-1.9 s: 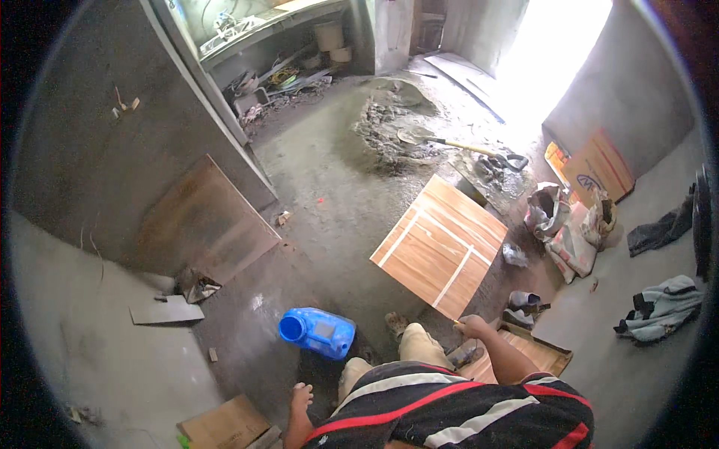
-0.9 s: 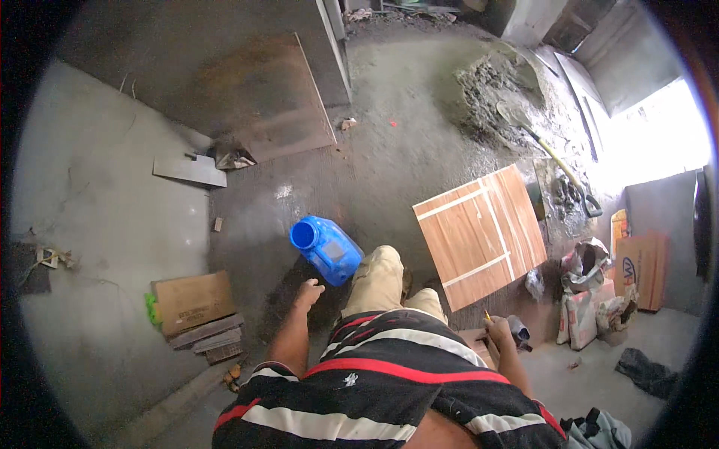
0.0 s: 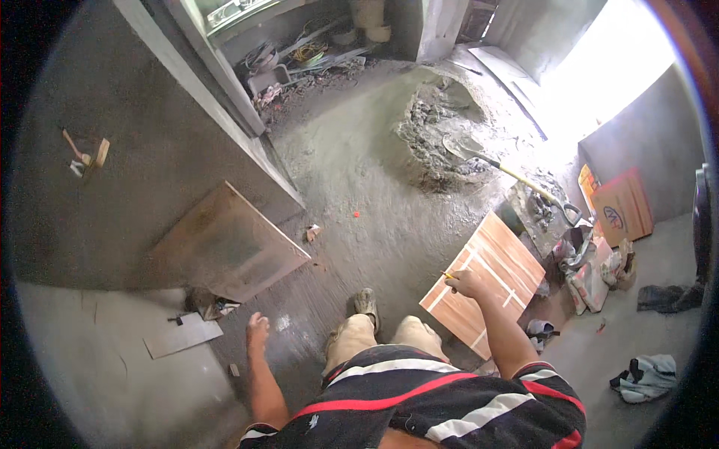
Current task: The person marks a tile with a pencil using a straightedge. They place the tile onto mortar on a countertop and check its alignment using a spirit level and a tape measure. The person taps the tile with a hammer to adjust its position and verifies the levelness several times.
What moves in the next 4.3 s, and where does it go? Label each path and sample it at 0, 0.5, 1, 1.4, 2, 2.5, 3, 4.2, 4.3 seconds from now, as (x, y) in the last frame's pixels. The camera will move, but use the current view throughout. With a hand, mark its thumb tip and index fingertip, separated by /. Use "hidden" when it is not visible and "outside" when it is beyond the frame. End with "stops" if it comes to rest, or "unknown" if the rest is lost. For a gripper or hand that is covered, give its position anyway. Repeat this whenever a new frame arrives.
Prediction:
yellow pencil: (448, 275) (437, 261) (451, 203) (463, 161) (429, 122) (401, 72) (414, 56) outside outside
left hand: (266, 321)/(261, 314) (301, 344)/(299, 342) (306, 244)/(302, 246) (308, 155)/(302, 158) (293, 64)/(293, 69) outside outside outside outside
right hand: (449, 280)/(452, 284) (435, 266)/(440, 269) (451, 212)/(455, 213) (462, 169)/(467, 169) (425, 125)/(432, 131) (397, 71)/(403, 78) (412, 55)/(417, 61) outside outside

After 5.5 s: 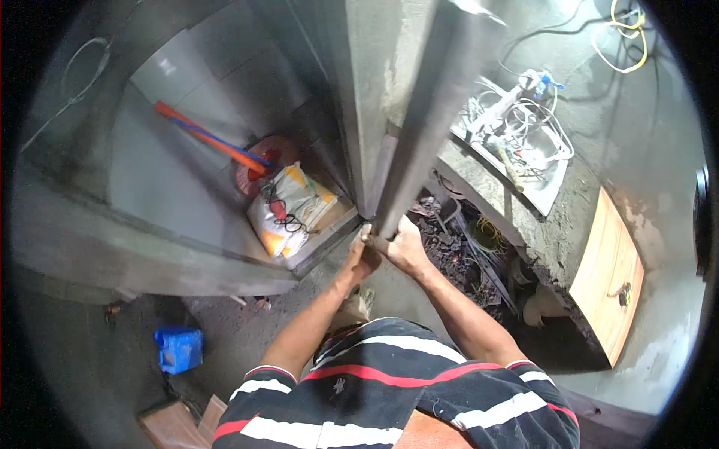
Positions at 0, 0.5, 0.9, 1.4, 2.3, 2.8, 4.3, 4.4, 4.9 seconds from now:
yellow pencil: hidden (481, 292) (451, 375) (448, 390) (479, 403) (492, 389) (498, 414) (497, 411) (508, 404)
long metal straightedge: (418, 140) (384, 121) (390, 120) (426, 157) stops
silver spirit level: (494, 110) (494, 110) (494, 110) (494, 110) (485, 102) (514, 139) (606, 317) stops
left hand: (373, 228)/(381, 225) (401, 187)/(397, 180) (400, 177)/(400, 179) (402, 182)/(395, 180) (443, 110)/(438, 103) (446, 132)/(443, 120) (583, 287)/(596, 263) (582, 288)/(593, 263) (579, 288)/(589, 263)
right hand: (372, 239)/(383, 214) (470, 285)/(477, 280) (445, 369)/(448, 372) (442, 384)/(440, 392) (477, 400)/(472, 406) (490, 386)/(486, 392) (499, 409)/(494, 413) (498, 407)/(492, 412) (508, 399)/(503, 404)

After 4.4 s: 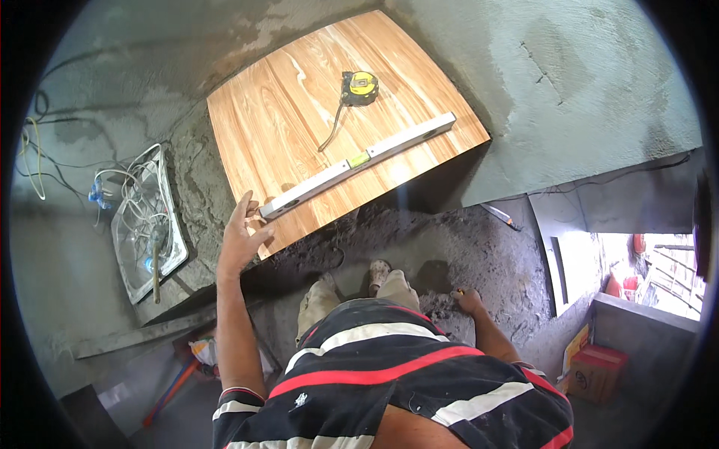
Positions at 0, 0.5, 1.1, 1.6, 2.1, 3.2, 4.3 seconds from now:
yellow pencil: (458, 292) (453, 283) (455, 288) (455, 281) (401, 244) (281, 175) (338, 219)
silver spirit level: (358, 164) (358, 164) (358, 164) (364, 162) (346, 128) (261, 146) (244, 154)
left hand: (270, 230)/(249, 192) (270, 233)/(250, 197) (269, 226)/(259, 201) (285, 215)/(279, 197) (299, 229)/(288, 219) (235, 318)/(238, 311) (245, 331)/(254, 336)
right hand: (452, 292)/(458, 294) (444, 284)/(451, 285) (447, 289)/(453, 289) (447, 282)/(452, 281) (382, 243)/(391, 212) (274, 193)/(286, 174) (322, 218)/(336, 196)

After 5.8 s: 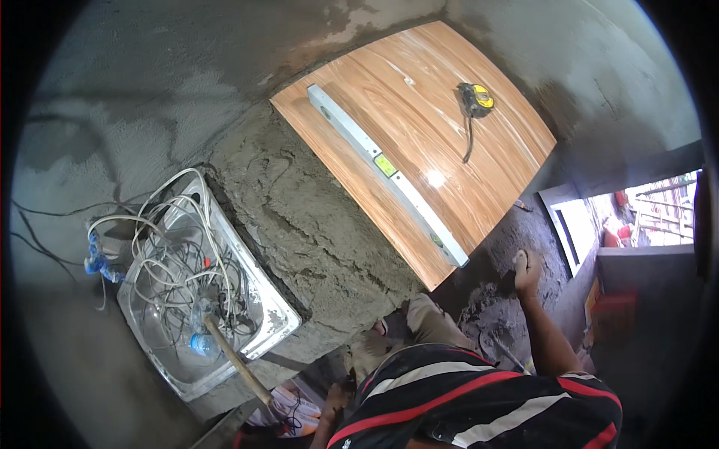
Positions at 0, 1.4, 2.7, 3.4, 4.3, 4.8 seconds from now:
yellow pencil: hidden (469, 296) (544, 141) (557, 136) (520, 278) (507, 286)
silver spirit level: (384, 167) (384, 167) (517, 81) (498, 83) (504, 84) (504, 84)
left hand: (355, 387)/(356, 381) (327, 385)/(327, 358) (355, 365)/(348, 342) (420, 311)/(401, 291) (392, 354)/(396, 330) (391, 354)/(395, 330)
right hand: (520, 253)/(519, 251) (463, 297)/(469, 297) (535, 143)/(541, 138) (526, 118)/(529, 112) (512, 275)/(517, 278) (500, 284)/(504, 285)

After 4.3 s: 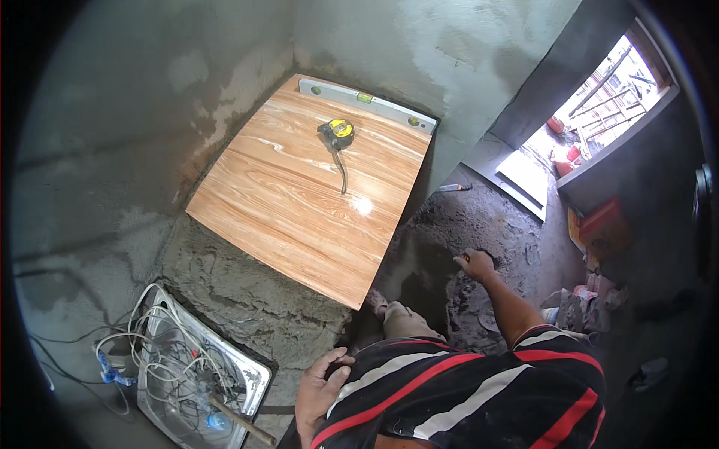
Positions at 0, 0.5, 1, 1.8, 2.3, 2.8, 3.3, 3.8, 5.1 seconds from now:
yellow pencil: (466, 257) (460, 269) hidden hidden hidden hidden hidden (383, 344) (338, 212)
left hand: (347, 371)/(343, 351) (346, 371)/(341, 351) (337, 313)/(319, 297) (279, 191)/(257, 176) (345, 195)/(316, 173) (441, 295)/(438, 284) (370, 422)/(367, 421) (379, 427)/(379, 425) (372, 422)/(372, 421)
right hand: (456, 258)/(465, 258) (452, 271)/(459, 270) (443, 267)/(451, 264) (469, 272)/(477, 275) (457, 257)/(463, 258) (441, 253)/(445, 251) (437, 322)/(438, 315) (391, 352)/(391, 343) (338, 282)/(334, 271)

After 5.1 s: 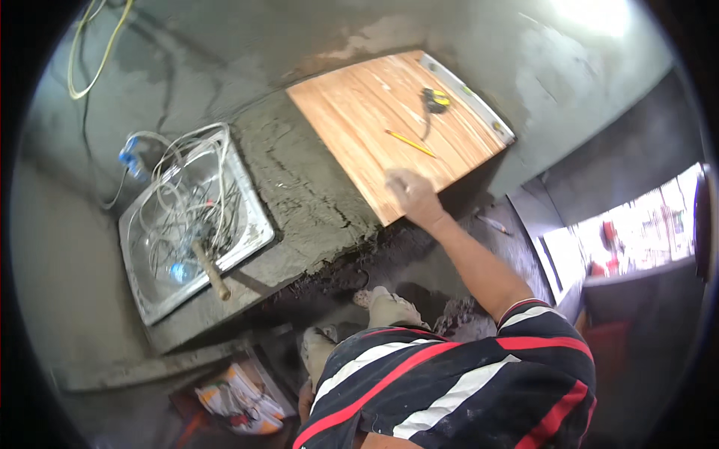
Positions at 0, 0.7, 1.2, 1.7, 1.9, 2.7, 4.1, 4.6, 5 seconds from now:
left hand: (314, 374)/(314, 373) (283, 367)/(284, 362) (304, 365)/(300, 361) (339, 379)/(333, 366) (437, 435)/(450, 421) outside outside/(463, 441) (195, 245)/(193, 220) (205, 242)/(201, 228)
right hand: (388, 185)/(388, 176) (400, 389)/(404, 385) (401, 424)/(404, 422) (410, 427)/(411, 424) (426, 414)/(421, 408) outside (396, 417)/(383, 410) (382, 355)/(394, 349) (399, 344)/(413, 344)

